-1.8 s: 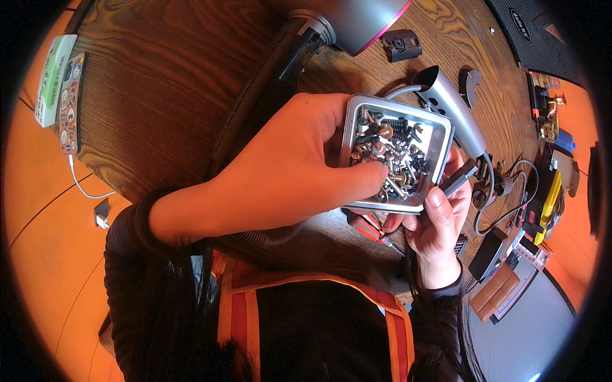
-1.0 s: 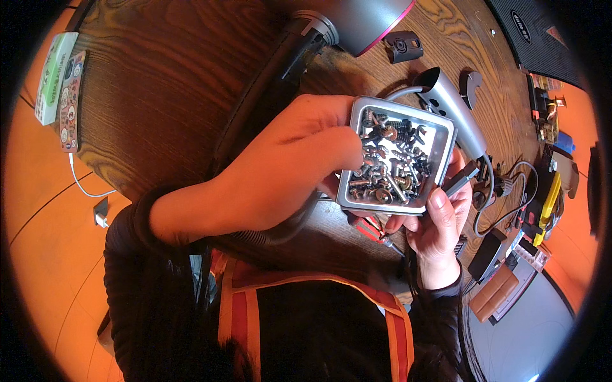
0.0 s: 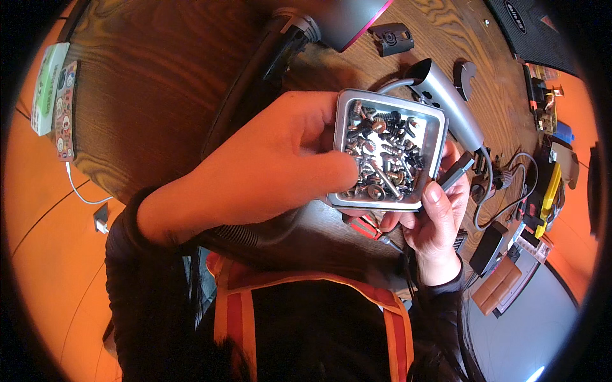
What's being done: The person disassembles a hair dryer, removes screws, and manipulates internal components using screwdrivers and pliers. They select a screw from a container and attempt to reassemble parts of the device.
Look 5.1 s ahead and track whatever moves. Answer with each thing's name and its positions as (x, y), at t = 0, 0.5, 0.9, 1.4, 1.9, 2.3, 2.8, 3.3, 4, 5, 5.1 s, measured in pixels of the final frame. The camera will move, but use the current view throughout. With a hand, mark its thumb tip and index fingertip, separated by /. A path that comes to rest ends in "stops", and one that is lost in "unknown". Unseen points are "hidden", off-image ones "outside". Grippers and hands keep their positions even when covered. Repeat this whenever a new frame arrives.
square metal tin of screws: (388, 151) (388, 150) (388, 149) (386, 149) (387, 149) (391, 149) (391, 148) (385, 148) (377, 147) stops
left hand: (357, 169)/(389, 131) (339, 142)/(373, 124) (355, 154)/(379, 129) (375, 169)/(392, 128) (372, 167)/(390, 126) (358, 184)/(390, 126) (355, 181)/(393, 127) (365, 187)/(389, 126) (382, 179)/(379, 115) (380, 160)/(383, 115) (382, 161)/(383, 116)
right hand: (430, 188)/(419, 130) (432, 188)/(419, 131) (432, 186)/(418, 131) (434, 182)/(418, 128) (433, 186)/(418, 131) (434, 184)/(423, 130) (432, 184)/(421, 131) (430, 185)/(415, 132) (422, 181)/(417, 134) (418, 186)/(419, 135) (416, 187)/(418, 135)

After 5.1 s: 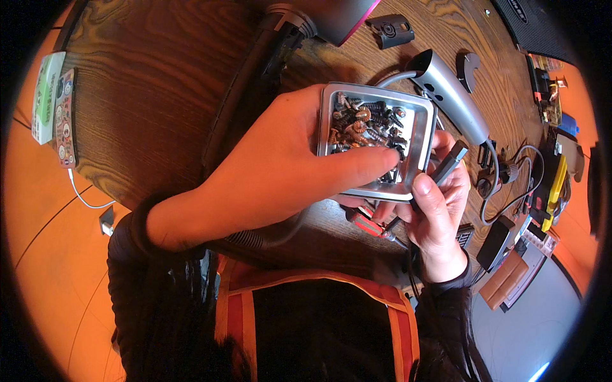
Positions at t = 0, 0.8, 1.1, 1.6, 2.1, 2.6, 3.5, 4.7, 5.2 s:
square metal tin of screws: (375, 142) (374, 143) (376, 143) (380, 145) (387, 145) stops
left hand: (383, 158)/(384, 110) (378, 145)/(383, 113) (361, 127)/(380, 112) (364, 116)/(384, 114) (358, 133)/(381, 111) (368, 142)/(395, 115) (373, 188)/(389, 119) (364, 163)/(383, 117) (366, 185)/(392, 115)
right hand: (420, 184)/(421, 130) (413, 187)/(421, 136) (417, 186)/(423, 136) (418, 186)/(425, 139) (433, 178)/(420, 127) (435, 180)/(416, 127) (435, 180)/(417, 123) (432, 179)/(417, 130) (441, 177)/(421, 131)

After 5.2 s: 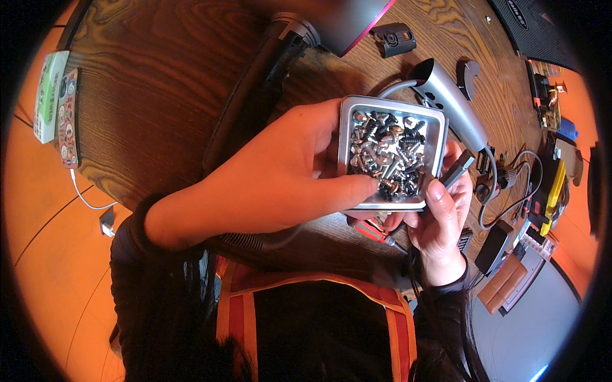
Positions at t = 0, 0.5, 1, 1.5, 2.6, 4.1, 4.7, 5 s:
square metal tin of screws: (391, 154) (388, 154) (387, 153) (388, 152) (392, 153) outside outside outside
long dark tweezers: (454, 171) (453, 171) (453, 170) (454, 170) (453, 168) (424, 173) (352, 206) (351, 178)
left hand: (368, 191)/(394, 124) (366, 176)/(389, 122) (373, 168)/(388, 118) (378, 157)/(393, 122) (378, 202)/(404, 100) outside unknown
right hand: (440, 184)/(421, 138) (437, 184)/(421, 137) (435, 186)/(419, 140) (433, 184)/(418, 143) (433, 159)/(422, 134) (406, 169)/(373, 170) (352, 209)/(347, 188) (349, 179)/(339, 155)

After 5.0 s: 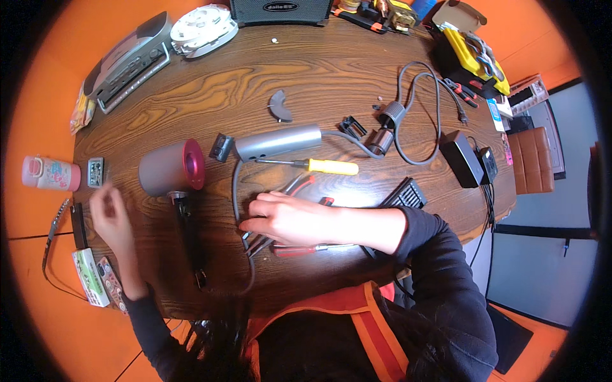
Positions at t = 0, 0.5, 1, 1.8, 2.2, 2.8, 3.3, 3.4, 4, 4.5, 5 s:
gray and pink hair dryer: (181, 204) (172, 198) (165, 176) (171, 180) (171, 181) (170, 180) (173, 181) (174, 183) (170, 195) stops
long dark tweezers: (251, 234) (253, 230) (258, 231) (260, 233) (262, 217) stops
left hand: (116, 192)/(107, 184) (187, 206)/(179, 202) (176, 182)/(185, 174) (184, 185)/(193, 174) (182, 184)/(192, 178) (183, 184)/(191, 180) (191, 186)/(196, 177) (193, 190)/(196, 178) (191, 195)/(197, 182) stops
right hand: (264, 234)/(247, 226) (264, 231)/(254, 226) (268, 231)/(255, 226) (270, 230)/(259, 223) (286, 193)/(272, 186) (301, 113)/(295, 110) (264, 114)/(265, 109) (245, 134)/(244, 129) (202, 179)/(197, 175) (203, 188)/(201, 184) (220, 174)/(205, 160)

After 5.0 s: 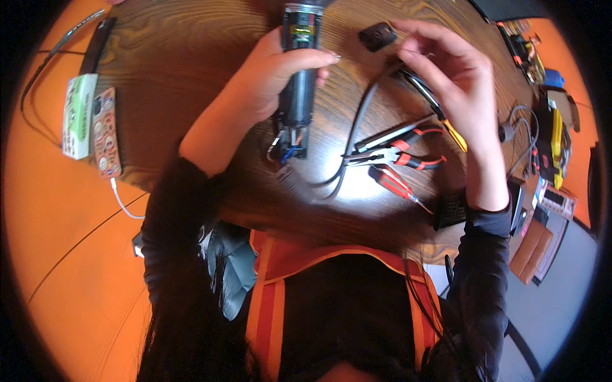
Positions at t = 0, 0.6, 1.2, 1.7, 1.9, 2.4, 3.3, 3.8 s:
gray and pink hair dryer: (301, 35) (295, 32) (298, 35) (290, 39) (290, 40) (279, 35) (277, 32) (289, 43)
yellow-handled screwdriver: (446, 123) (446, 123) (441, 123) (394, 88) (378, 110) (423, 112) (426, 95) (426, 83)
tiny silver screw: (337, 55) (327, 56) (332, 59) (323, 65) (322, 68) hidden hidden hidden
left hand: (335, 57)/(329, 49) (322, 56)/(316, 46) (326, 59)/(318, 50) (319, 64)/(311, 51) (318, 66)/(308, 53) (301, 64)/(294, 40) (296, 63)/(289, 39) (315, 68)/(307, 53)
right hand: (401, 61)/(394, 35) (429, 175)/(433, 154) (453, 139)/(454, 114) (396, 134)/(383, 122) (384, 151)/(371, 133) (409, 168)/(423, 122) (415, 103)/(428, 68) (431, 82)/(470, 54)

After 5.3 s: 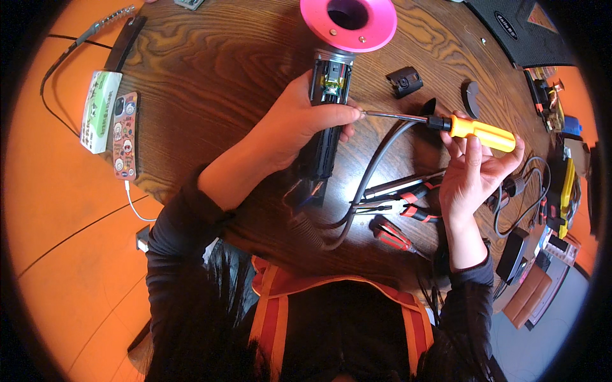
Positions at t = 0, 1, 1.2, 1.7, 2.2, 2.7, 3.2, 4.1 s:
gray and pink hair dryer: (332, 79) (340, 85) (343, 91) (340, 92) (341, 93) (341, 93) (345, 95) (355, 103)
yellow-handled screwdriver: (453, 126) (470, 120) (480, 114) (448, 135) (435, 113) (427, 115) (423, 106) (448, 102)
tiny silver screw: (362, 113) (384, 102) (384, 92) (336, 79) (333, 79) (331, 78) (330, 79) (344, 87)
left hand: (360, 113)/(354, 101) (362, 115)/(354, 95) (362, 125)/(354, 99) (358, 127)/(354, 101) (354, 126)/(355, 95) (355, 128)/(353, 97) (355, 130)/(354, 99) (361, 135)/(350, 106)
right hand: (476, 142)/(513, 128) (487, 134)/(518, 124) (501, 132)/(533, 124) (476, 167)/(564, 201) (460, 137)/(541, 189) (459, 143)/(549, 195) (467, 140)/(559, 191) (510, 140)/(587, 144)

